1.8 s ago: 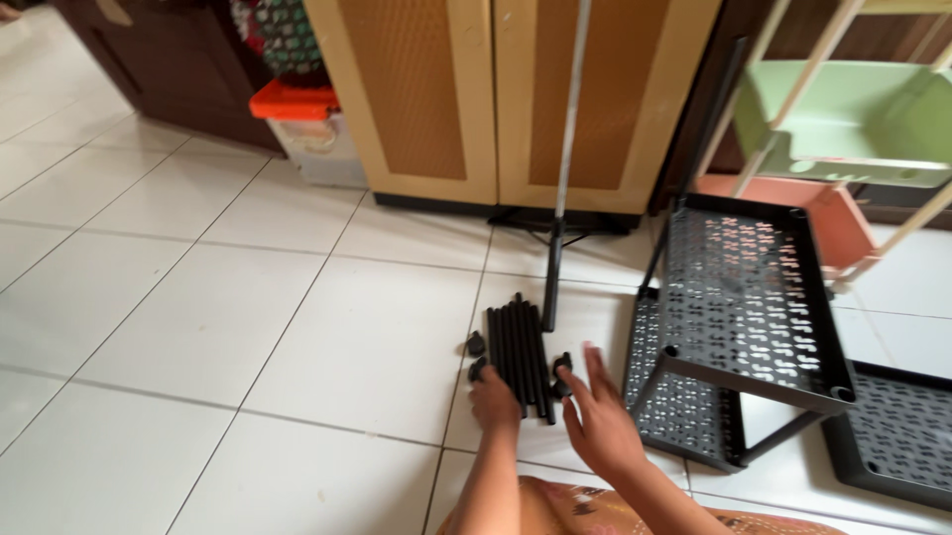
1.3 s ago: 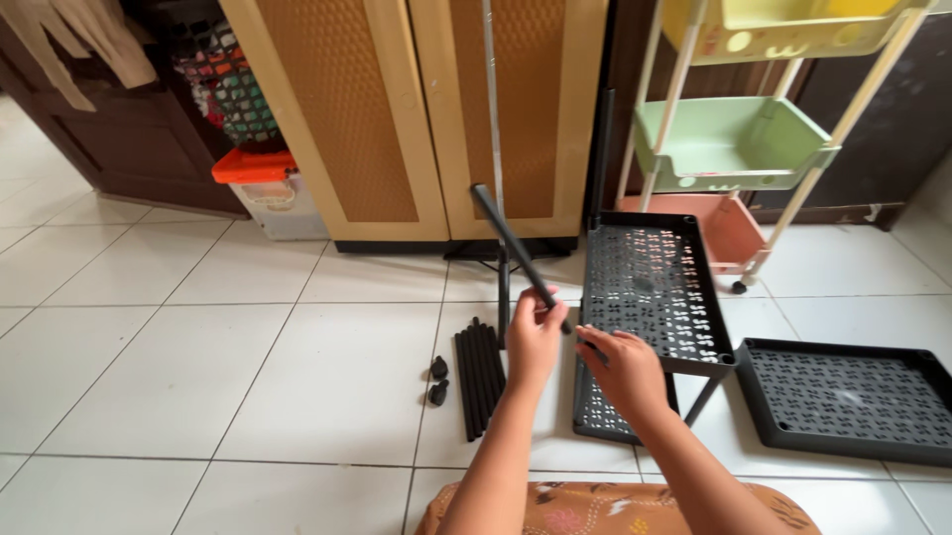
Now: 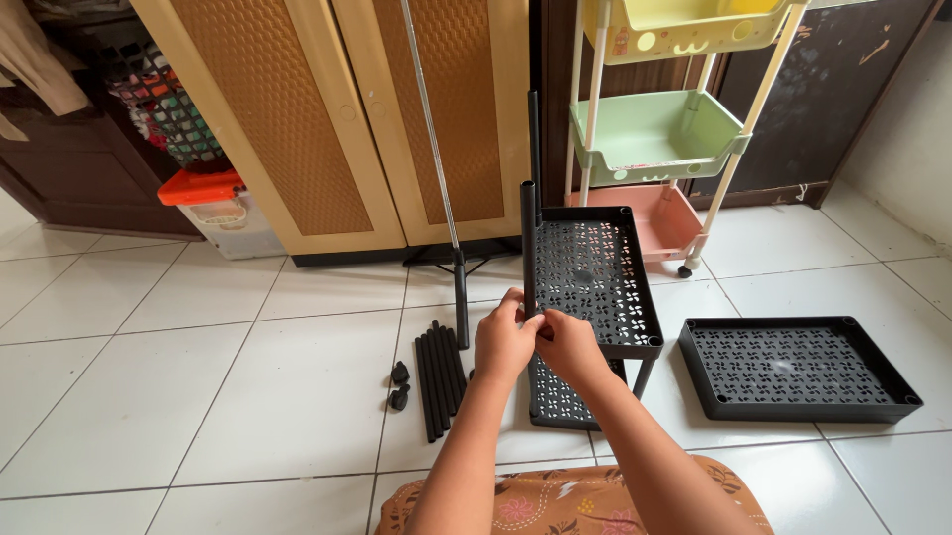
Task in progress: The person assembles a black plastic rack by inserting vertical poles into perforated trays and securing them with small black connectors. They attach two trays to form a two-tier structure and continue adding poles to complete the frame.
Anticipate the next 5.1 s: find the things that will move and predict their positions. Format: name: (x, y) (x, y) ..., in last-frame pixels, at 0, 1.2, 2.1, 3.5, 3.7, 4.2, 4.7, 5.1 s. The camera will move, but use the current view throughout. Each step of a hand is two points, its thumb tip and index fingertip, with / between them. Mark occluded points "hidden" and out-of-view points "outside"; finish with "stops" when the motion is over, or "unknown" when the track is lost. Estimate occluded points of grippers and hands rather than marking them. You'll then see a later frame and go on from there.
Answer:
left hand: (540, 315)/(527, 300) (546, 248)/(545, 268) (542, 253)/(543, 272) (534, 264)/(539, 273) (475, 295)/(485, 296) (415, 413)/(413, 414) (431, 415)/(420, 412) (439, 414)/(426, 408)
right hand: (533, 333)/(542, 330) (531, 340)/(537, 324) (523, 341)/(533, 323) (517, 343)/(543, 293) (488, 362)/(501, 316) (452, 418)/(444, 374) (454, 422)/(446, 377) (455, 414)/(452, 378)

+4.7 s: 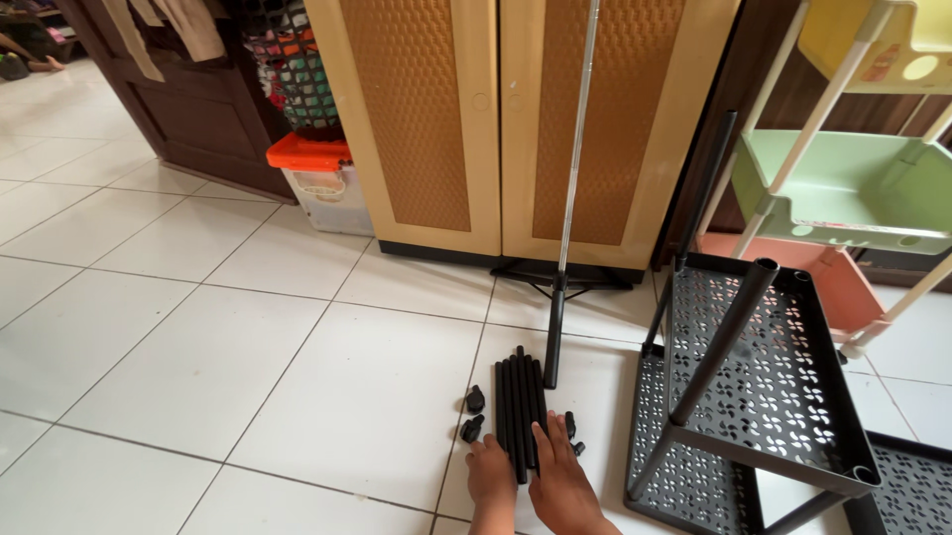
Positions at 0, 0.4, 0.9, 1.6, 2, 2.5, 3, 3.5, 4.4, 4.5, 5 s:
black plastic pole: (501, 415) (500, 409) (641, 283) outside (923, 363) (913, 358) (894, 360) (911, 366) (922, 384) (920, 390) (940, 401)
left hand: (504, 456)/(492, 448) (514, 458)/(500, 445) (664, 393)/(639, 360) outside/(911, 454) (915, 469)/(879, 457) (906, 468)/(871, 458) (903, 472)/(870, 465) (900, 472)/(878, 461) (901, 482)/(871, 470) (898, 484)/(866, 472) (899, 484)/(881, 477)
right hand: (539, 480)/(538, 424) (542, 472)/(545, 427) (638, 422)/(646, 390) (908, 477)/(924, 456) (904, 476)/(913, 453) (898, 481)/(912, 459) (895, 483)/(908, 459) (894, 483)/(909, 464) (892, 484)/(897, 474) (883, 490)/(900, 467) outside/(943, 393)

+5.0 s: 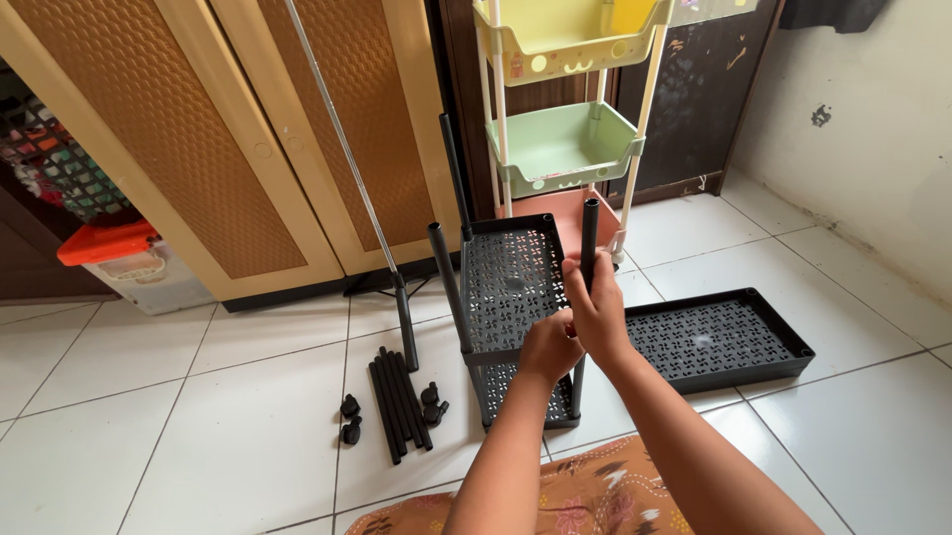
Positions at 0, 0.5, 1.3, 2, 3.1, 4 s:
right hand: (573, 266)/(576, 265) (575, 262)/(575, 268) (571, 260)/(567, 269) (571, 262)/(571, 282) (570, 254)/(575, 289) (569, 255)/(569, 282)

